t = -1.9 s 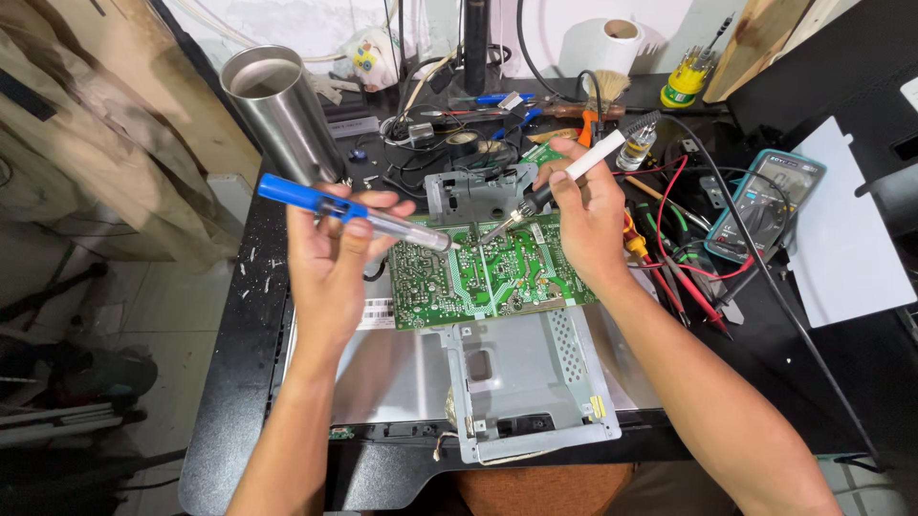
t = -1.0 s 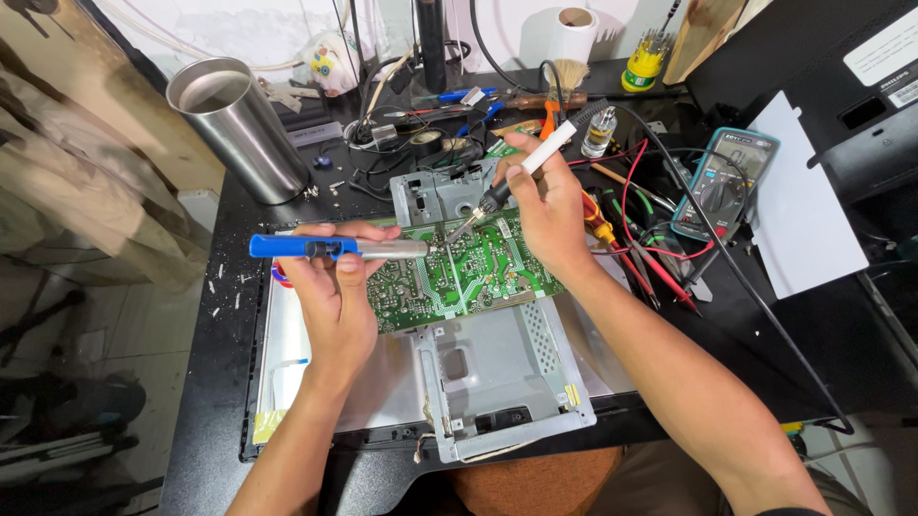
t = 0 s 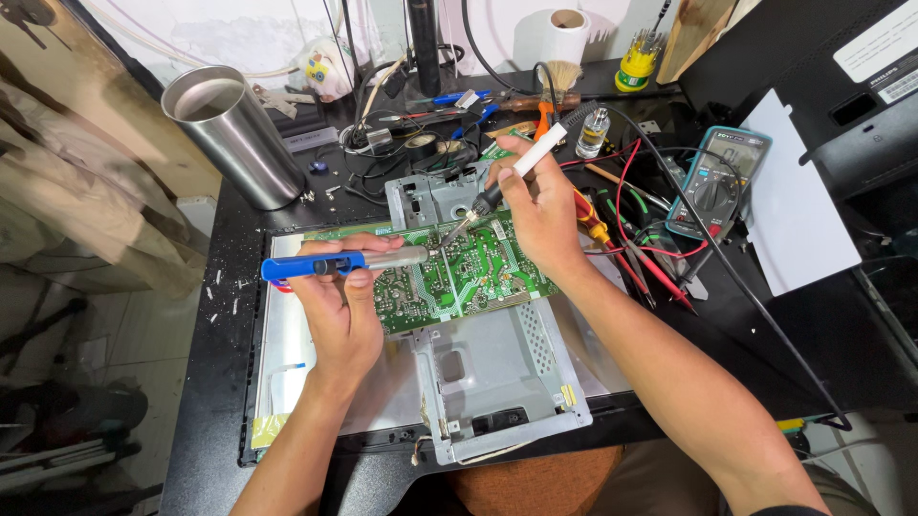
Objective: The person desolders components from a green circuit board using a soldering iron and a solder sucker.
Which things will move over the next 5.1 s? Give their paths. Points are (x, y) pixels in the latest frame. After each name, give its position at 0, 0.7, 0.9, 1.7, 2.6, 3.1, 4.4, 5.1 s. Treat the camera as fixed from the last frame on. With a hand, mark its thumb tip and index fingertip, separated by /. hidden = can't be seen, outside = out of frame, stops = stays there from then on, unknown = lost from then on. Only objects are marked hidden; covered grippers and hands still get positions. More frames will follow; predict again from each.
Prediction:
blue and silver solder sucker: (349, 262) (345, 261) (346, 262) (350, 263) (349, 262) (356, 261) (98, 289) (214, 247)
white-handled soldering iron: (509, 176) (509, 176) (510, 176) (510, 177) (509, 177) (512, 177) (535, 169) (524, 179)
left hand: (366, 271)/(342, 245) (363, 271)/(337, 244) (364, 270)/(340, 246) (369, 269)/(345, 248) (367, 269)/(342, 247) (375, 264)/(353, 247) (67, 279)/(103, 279) (194, 249)/(200, 208)
right hand: (504, 173)/(504, 142) (504, 173)/(504, 143) (504, 172)/(504, 142) (503, 173)/(503, 143) (504, 173)/(503, 144) (504, 174)/(504, 143) (533, 159)/(530, 140) (517, 175)/(513, 148)

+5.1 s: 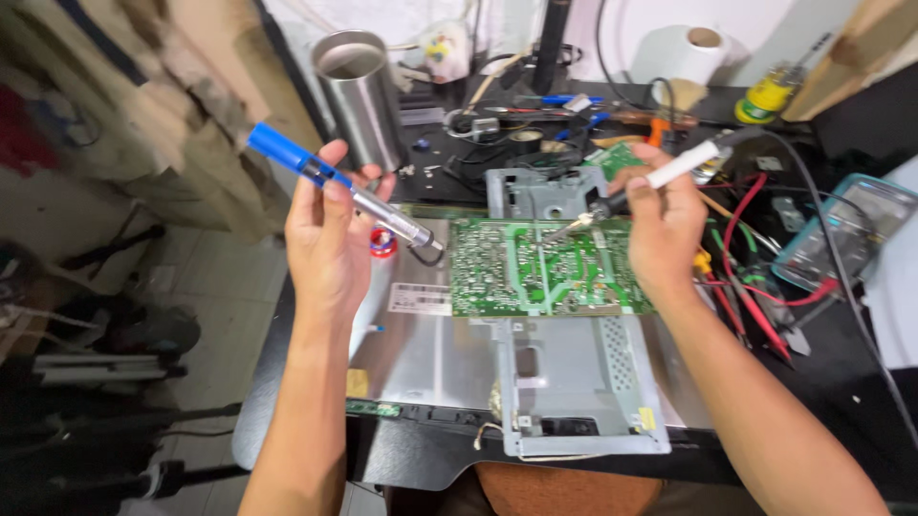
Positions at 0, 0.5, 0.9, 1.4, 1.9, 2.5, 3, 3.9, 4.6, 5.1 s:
blue and silver solder sucker: (346, 188) (434, 210) (457, 225) (469, 235) (470, 235) (478, 238) (271, 192) (232, 216) (350, 183) (442, 175)
white-handled soldering iron: (643, 185) (633, 188) (633, 188) (630, 188) (630, 188) (636, 189) (648, 181) (663, 181) (662, 186) (654, 188)
left hand: (333, 185)/(339, 150) (443, 215)/(437, 191) (477, 238)/(464, 209) (491, 246)/(474, 220) (493, 247)/(479, 222) (499, 244)/(492, 226) (243, 182)/(255, 154) (202, 203)/(224, 209) (298, 168)/(329, 143) (432, 176)/(417, 145)
right hand: (636, 179)/(639, 152) (631, 179)/(637, 151) (628, 179)/(633, 151) (626, 180)/(633, 152) (626, 180)/(632, 152) (631, 179)/(636, 152) (642, 174)/(645, 147) (658, 171)/(661, 149) (661, 175)/(665, 149) (654, 179)/(656, 153)

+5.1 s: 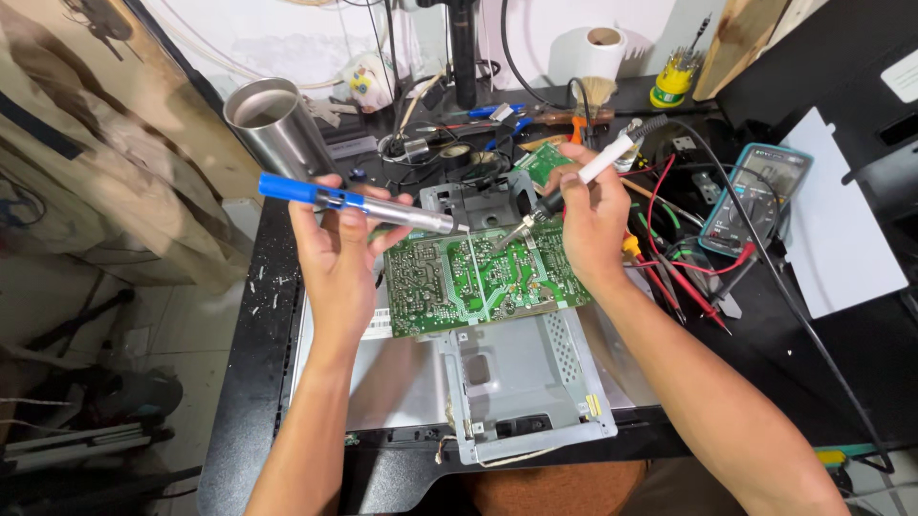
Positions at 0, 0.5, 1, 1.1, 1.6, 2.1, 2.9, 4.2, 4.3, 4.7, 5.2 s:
blue and silver solder sucker: (360, 205) (392, 233) (399, 235) (403, 236) (409, 244) (415, 245) (287, 223) (162, 273) (161, 272) (155, 281) (152, 278)
left hand: (347, 208)/(333, 180) (405, 238)/(383, 211) (410, 238)/(388, 214) (415, 240)/(392, 215) (425, 250)/(403, 227) (431, 253)/(410, 233) (284, 219)/(265, 188) (128, 267)/(158, 268) (126, 267)/(157, 266) (118, 272)/(145, 271) (100, 278)/(132, 273)

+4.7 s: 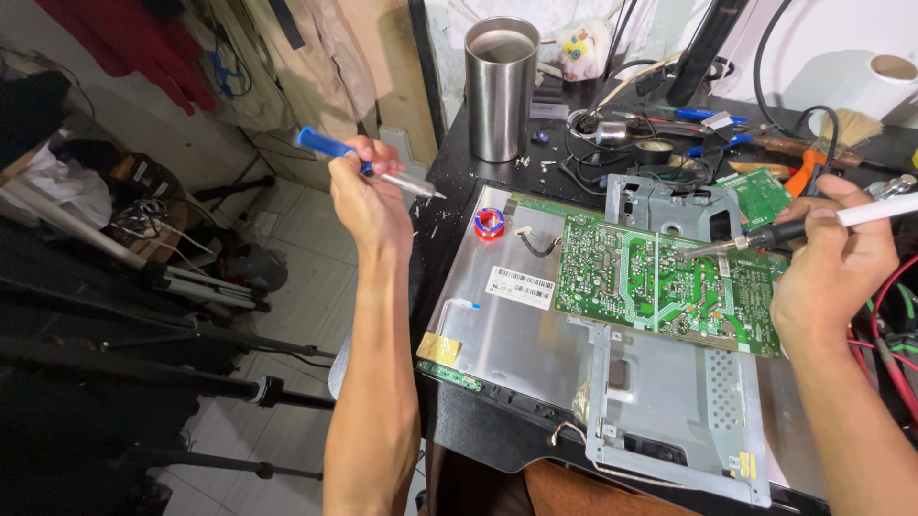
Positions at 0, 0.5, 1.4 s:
blue and silver solder sucker: (369, 166) (369, 162) (578, 190)
left hand: (346, 147)/(366, 154) (333, 147)/(357, 152) (583, 187)/(571, 158)

